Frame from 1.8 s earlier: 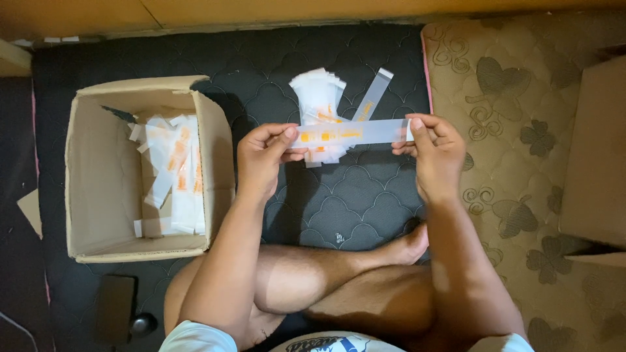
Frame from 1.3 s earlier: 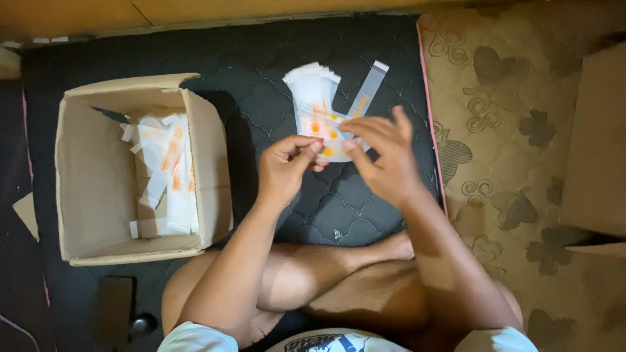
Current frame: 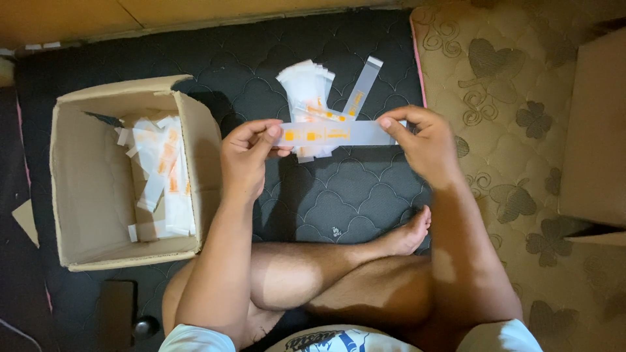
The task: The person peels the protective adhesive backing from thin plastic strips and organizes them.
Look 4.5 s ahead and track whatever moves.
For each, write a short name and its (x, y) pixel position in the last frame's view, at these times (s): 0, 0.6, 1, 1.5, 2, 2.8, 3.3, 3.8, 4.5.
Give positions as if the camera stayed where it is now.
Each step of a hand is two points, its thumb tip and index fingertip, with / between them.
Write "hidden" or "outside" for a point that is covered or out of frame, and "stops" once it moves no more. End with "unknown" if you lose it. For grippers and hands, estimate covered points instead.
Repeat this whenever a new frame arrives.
translucent plastic strip with orange print: (342, 134) (337, 131) (337, 129) (330, 115) (336, 114) (335, 115) (335, 116) (335, 117) (317, 168)
left hand: (276, 127)/(277, 122) (269, 124)/(275, 124) (270, 124)/(272, 122) (269, 126)/(274, 123) (272, 130)/(261, 111) (265, 124)/(266, 120) (265, 127)/(266, 121) (267, 128)/(266, 122) (308, 145)/(311, 132)
right hand: (383, 124)/(380, 123) (390, 119)/(394, 117) (387, 118)/(395, 117) (386, 116)/(393, 111) (388, 114)/(409, 83) (394, 109)/(398, 104) (400, 107)/(401, 103) (401, 108)/(399, 103) (321, 162)/(318, 162)

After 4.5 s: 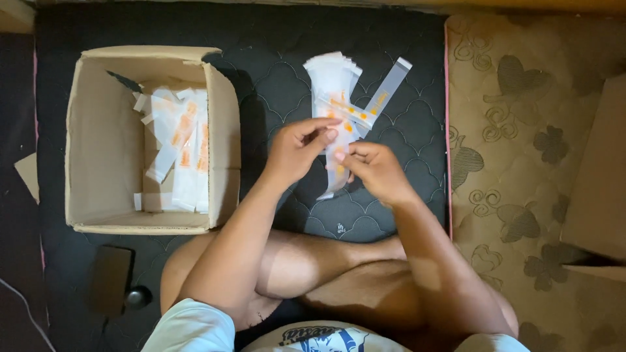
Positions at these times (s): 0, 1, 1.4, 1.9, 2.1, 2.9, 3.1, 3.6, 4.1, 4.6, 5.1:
translucent plastic strip with orange print: (337, 161) (376, 159) (376, 159) (377, 159) (378, 156) (345, 126) (349, 137) (352, 144) (347, 138) (350, 134) (377, 127)
left hand: (333, 137)/(337, 124) (364, 203)/(353, 211) (364, 203)/(353, 211) (361, 203)/(353, 209) (360, 201)/(352, 207) (296, 115)/(297, 116) (306, 122)/(306, 122) (322, 129)/(321, 130) (300, 117)/(300, 117) (295, 116)/(302, 114) (317, 137)/(320, 131)
right hand: (342, 157)/(337, 156) (389, 121)/(384, 121) (389, 121)/(384, 120) (392, 120)/(387, 119) (394, 118)/(388, 118) (389, 134)/(395, 121) (390, 141)/(388, 120) (381, 149)/(379, 143) (406, 152)/(405, 143) (407, 143)/(408, 133) (432, 110)/(435, 108)

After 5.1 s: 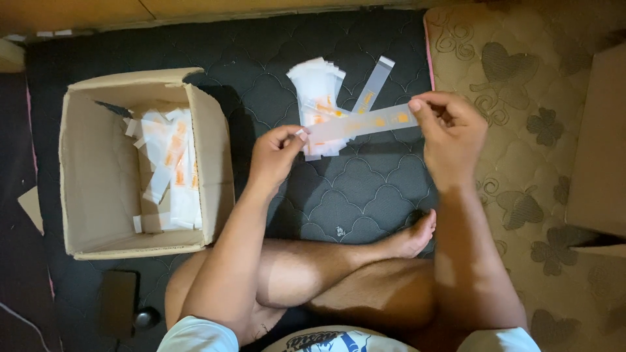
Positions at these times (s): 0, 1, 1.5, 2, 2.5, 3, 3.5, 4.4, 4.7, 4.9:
translucent plastic strip with orange print: (360, 124) (328, 139) (362, 141) (360, 141) (359, 141) (357, 136) (329, 106) (311, 99) stops
translucent plastic strip with orange print: (333, 111) (333, 111) (333, 111) (333, 111) (333, 111) (333, 111) (333, 111) (343, 105) (336, 87) (329, 109)
left hand: (303, 139)/(306, 133) (320, 141)/(324, 113) (351, 195)/(365, 170) (353, 209)/(367, 162) (350, 209)/(365, 161) (347, 202)/(355, 149) (329, 161)/(319, 114) (310, 141)/(304, 134) stops
right hand: (411, 103)/(414, 100) (350, 130)/(351, 125) (371, 110)/(368, 112) (367, 109)/(366, 110) (366, 108)/(364, 110) (366, 107)/(364, 103) (369, 101)/(361, 87) (363, 119)/(354, 108) (355, 104)/(343, 94) (340, 121)/(329, 110)

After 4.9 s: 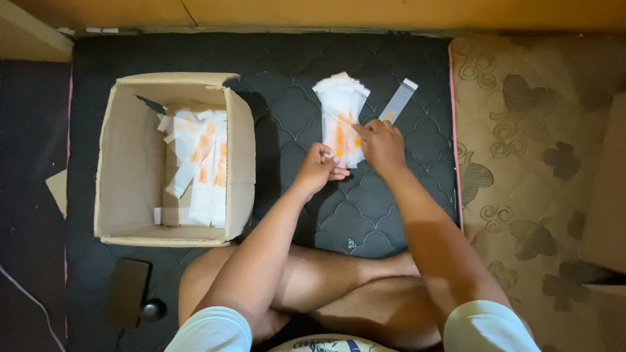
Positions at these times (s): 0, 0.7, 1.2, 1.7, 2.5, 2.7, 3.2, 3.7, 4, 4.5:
translucent plastic strip with orange print: hidden hidden hidden hidden (227, 136) (318, 134) (368, 137) (372, 131) (376, 132) (406, 159)
translucent plastic strip with orange print: (352, 127) (350, 125) (365, 121) stops
left hand: (335, 157)/(329, 150) (251, 162)/(257, 170) (167, 167)/(163, 164) (174, 165)/(178, 168) (185, 148)/(175, 142) (264, 131)/(265, 124) (320, 126)/(324, 126) (322, 122)/(324, 119) (323, 121)/(326, 120) (361, 144)/(367, 144)
right hand: (364, 140)/(355, 128) (317, 128)/(314, 117) (195, 131)/(180, 125) (192, 134)/(192, 136) (260, 123)/(263, 121) (373, 122)/(370, 120) (419, 138)/(417, 129) (425, 130)/(424, 122) (433, 127)/(429, 120) (369, 155)/(369, 144)

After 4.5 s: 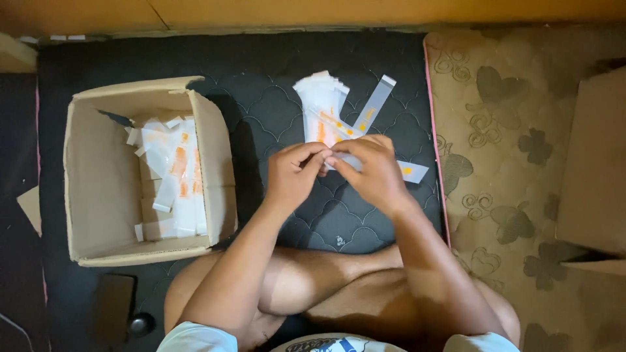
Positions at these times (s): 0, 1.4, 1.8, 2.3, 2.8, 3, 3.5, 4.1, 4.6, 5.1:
translucent plastic strip with orange print: (372, 164) (340, 145) (335, 148) (329, 155) (330, 167) (332, 164) (324, 175) (321, 174) (325, 174) (384, 153)
left hand: (325, 152)/(330, 152) (290, 131)/(292, 127) (289, 134)/(292, 131) (311, 139)/(311, 124) (323, 142)/(324, 143) (328, 142)/(327, 140) (320, 135)/(318, 134) (315, 134)/(315, 132) (319, 137)/(318, 132) (347, 165)/(343, 146)
right hand: (335, 162)/(334, 151) (391, 142)/(389, 137) (386, 142)/(378, 136) (336, 157)/(334, 151) (333, 153)/(335, 151) (334, 151)/(336, 152) (327, 184)/(330, 180) (318, 226)/(314, 209) (319, 226)/(313, 209) (347, 163)/(357, 150)

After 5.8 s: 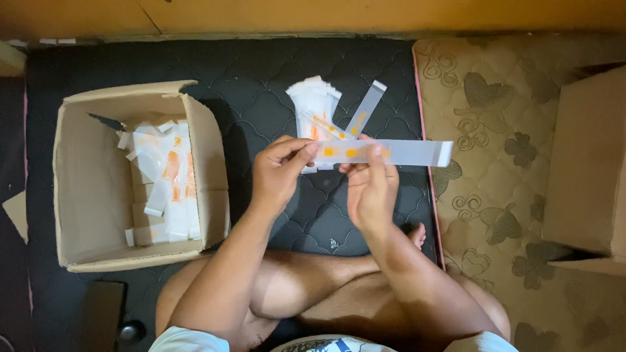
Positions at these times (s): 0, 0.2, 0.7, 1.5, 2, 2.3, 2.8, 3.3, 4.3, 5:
translucent plastic strip with orange print: (382, 153) (376, 152) (359, 145) (346, 135) (345, 131) (340, 126) (343, 129) (341, 128) (338, 147) (336, 145)
left hand: (315, 148)/(316, 143) (312, 144)/(313, 140) (294, 135)/(298, 128) (280, 130)/(280, 118) (272, 127)/(274, 122) (273, 127)/(277, 123) (283, 132)/(274, 116) (281, 132)/(278, 124) (320, 149)/(322, 145) (283, 132)/(280, 127)
right hand: (376, 148)/(361, 138) (388, 150)/(368, 132) (404, 150)/(391, 121) (392, 137)/(395, 127) (401, 132)/(396, 123) (402, 132)/(395, 121) (388, 133)/(409, 105) (393, 127)/(397, 122) (338, 150)/(343, 135) (371, 145)/(370, 142)

